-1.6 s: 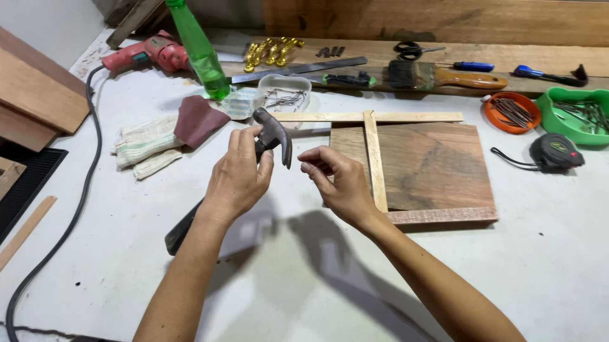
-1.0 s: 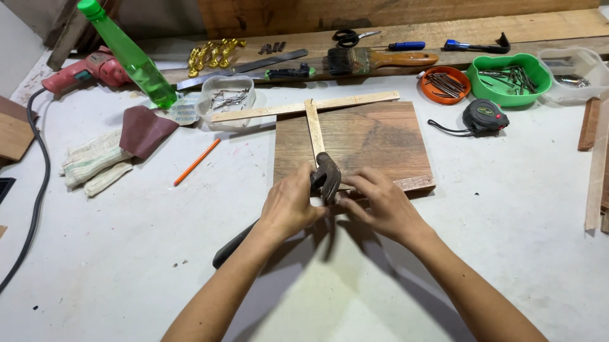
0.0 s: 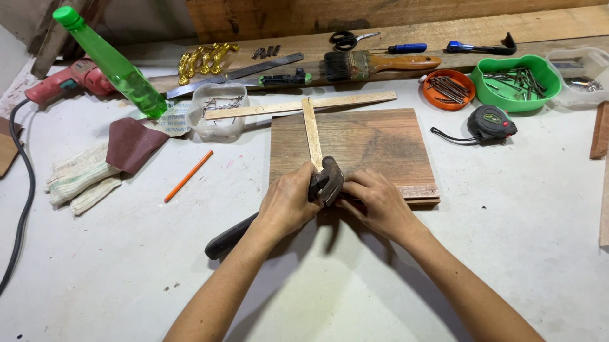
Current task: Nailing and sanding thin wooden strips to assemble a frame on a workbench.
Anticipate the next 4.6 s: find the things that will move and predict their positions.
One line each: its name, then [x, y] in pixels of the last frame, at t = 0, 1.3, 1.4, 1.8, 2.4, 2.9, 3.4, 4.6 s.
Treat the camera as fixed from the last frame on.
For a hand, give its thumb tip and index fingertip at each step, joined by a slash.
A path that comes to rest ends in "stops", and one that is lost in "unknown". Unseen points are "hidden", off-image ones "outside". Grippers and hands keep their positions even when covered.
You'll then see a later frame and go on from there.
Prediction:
claw hammer with black handle: [318, 184] [321, 186] [321, 187] [316, 183] [308, 182] [308, 183] [309, 183] [341, 178]
short reddish wooden strip: [404, 192] [404, 192] [404, 192] [403, 191] [395, 190] [393, 191] [392, 190] [417, 185]
left hand: [319, 203]/[313, 176] [320, 201]/[315, 185] [319, 203]/[314, 186] [324, 216]/[314, 182] [307, 204]/[306, 189] [310, 205]/[305, 188] [317, 214]/[307, 187] [338, 212]/[334, 183]
right hand: [341, 205]/[341, 190] [344, 206]/[341, 189] [344, 207]/[341, 190] [340, 206]/[339, 190] [337, 206]/[335, 190] [335, 207]/[333, 192] [335, 205]/[332, 191] [363, 207]/[354, 189]

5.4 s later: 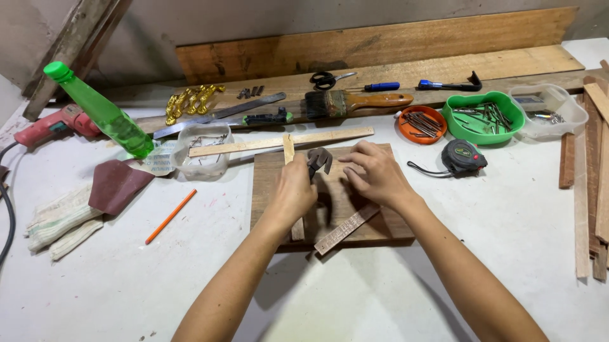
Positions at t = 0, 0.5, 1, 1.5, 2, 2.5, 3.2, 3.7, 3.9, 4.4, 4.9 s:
claw hammer with black handle: [313, 165] [261, 168] [250, 177] [254, 203] [358, 210] [370, 208] [375, 196] [322, 221] [284, 204] [264, 172] [270, 172]
T-shaped joined pale wooden strips: [288, 150] [271, 143] [257, 153] [267, 159] [278, 176] stops
short reddish wooden strip: [348, 226] [348, 226] [348, 226] [348, 226] [382, 197] [371, 217] [374, 211] [372, 212] [373, 211] [374, 210] [378, 210]
left hand: [309, 185]/[303, 172] [301, 145]/[303, 133] [290, 150]/[292, 143] [292, 172]/[298, 163] [345, 225]/[343, 208] [366, 232]/[358, 212] [380, 221]/[364, 203] [353, 186]/[349, 184] [308, 167]/[306, 158] [285, 197]/[263, 182] [289, 194]/[268, 182]
right hand: [346, 172]/[343, 160] [340, 140]/[333, 131] [342, 147]/[330, 137] [352, 164]/[349, 153] [394, 200]/[392, 175] [388, 181]/[385, 155] [377, 171]/[376, 145] stops

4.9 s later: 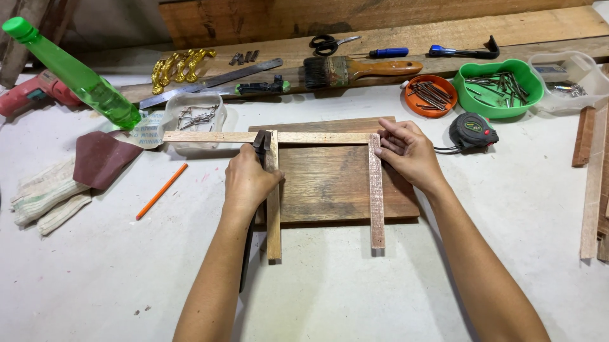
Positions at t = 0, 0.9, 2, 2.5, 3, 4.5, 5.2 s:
claw hammer with black handle: [260, 152] [253, 143] [267, 185] [279, 162] [273, 163] [259, 192] [261, 196]
T-shaped joined pale wooden strips: [273, 154] [272, 151] [269, 153] [271, 140] [272, 137] [269, 141] [269, 142]
short reddish wooden strip: [376, 192] [375, 192] [357, 193] [346, 197] [340, 205] [356, 216] [357, 218]
left hand: [281, 176]/[258, 162] [277, 155]/[264, 147] [282, 210]/[263, 194] [285, 189]/[272, 173] [285, 187]/[265, 172] [268, 221]/[261, 203] [274, 226]/[261, 202]
right hand: [376, 151]/[378, 119] [382, 146]/[377, 138] [368, 193]/[361, 177] [357, 203]/[355, 187] [348, 211]/[345, 194] [309, 230]/[298, 216] [306, 236]/[296, 216]

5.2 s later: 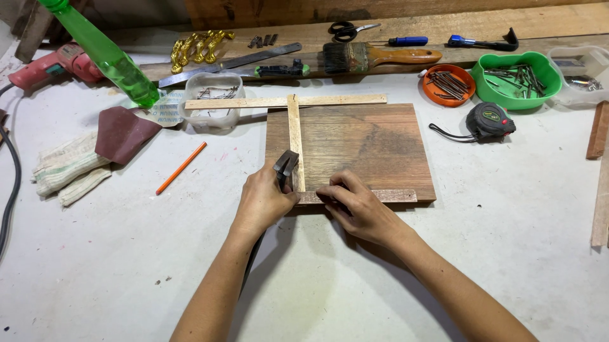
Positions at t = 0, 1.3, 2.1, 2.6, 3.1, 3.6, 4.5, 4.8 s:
short reddish wooden strip: [376, 196] [366, 196] [365, 195] [365, 195] [363, 196] [363, 197] stops
left hand: [296, 199]/[284, 176] [289, 198]/[282, 182] stops
right hand: [327, 210]/[319, 190] [308, 208]/[309, 190] [305, 207]/[312, 191] [305, 207]/[312, 191] [305, 208]/[311, 191] [304, 208]/[310, 193] [303, 209]/[303, 190] [303, 209]/[303, 190]

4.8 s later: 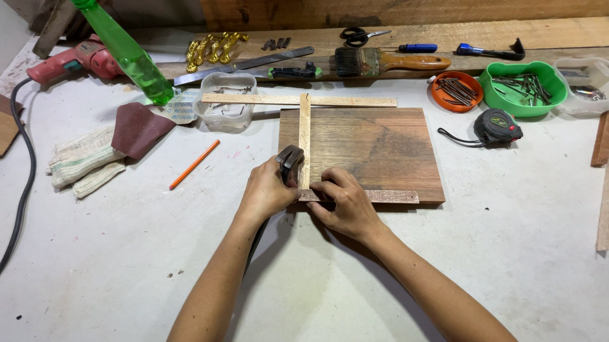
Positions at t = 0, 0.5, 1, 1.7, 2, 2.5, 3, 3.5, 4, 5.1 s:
claw hammer with black handle: [287, 165] [288, 165] [277, 166] [283, 169] [275, 173] [272, 182] [273, 183] [275, 181] [288, 179] [289, 169]
left hand: [297, 191]/[288, 176] [301, 195]/[288, 177] [291, 195]/[282, 174] [296, 199]/[284, 181] [290, 180]/[279, 177] [289, 186]/[280, 183] [289, 189]/[278, 185] [290, 188]/[280, 191] [296, 190]/[291, 186] [301, 181]/[292, 183]
right hand: [313, 205]/[314, 186] [313, 203]/[314, 186] [313, 206]/[312, 179] [311, 204]/[309, 181] [319, 184]/[305, 173] [309, 185]/[305, 180] [309, 187]/[305, 181] [310, 189]/[305, 182] [307, 186]/[317, 171] [307, 185]/[317, 169]

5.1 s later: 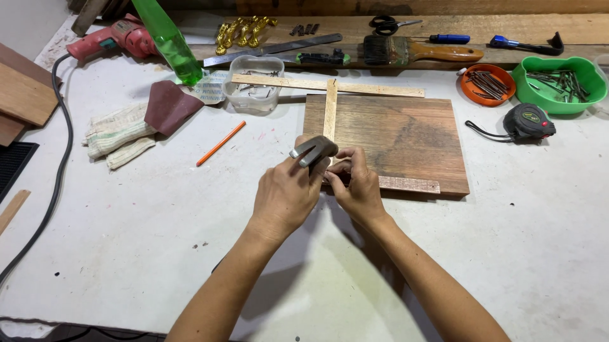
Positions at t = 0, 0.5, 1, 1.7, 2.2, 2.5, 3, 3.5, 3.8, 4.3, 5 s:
claw hammer with black handle: [314, 154] [313, 162] [310, 159] [317, 155] [321, 166] [320, 165] [314, 150] [312, 169] [292, 159] [299, 167] [301, 168]
left hand: [325, 166]/[315, 168] [321, 170]/[313, 174] [318, 169]/[311, 172] [326, 164]/[315, 172] [324, 167]/[311, 171] [322, 168]/[309, 168] [320, 163]/[306, 154] [315, 175]/[303, 171] [303, 170]/[296, 175] [310, 178]/[299, 182] [308, 177]/[297, 172]
right hand: [329, 172]/[340, 156] [330, 173]/[339, 157] [327, 175]/[333, 154] [330, 177]/[330, 176] [327, 176]/[331, 175] [329, 177]/[330, 176] [328, 177]/[329, 177] [327, 177]/[329, 177] [333, 178]/[329, 176] [325, 179]/[322, 170] [323, 179]/[320, 171]

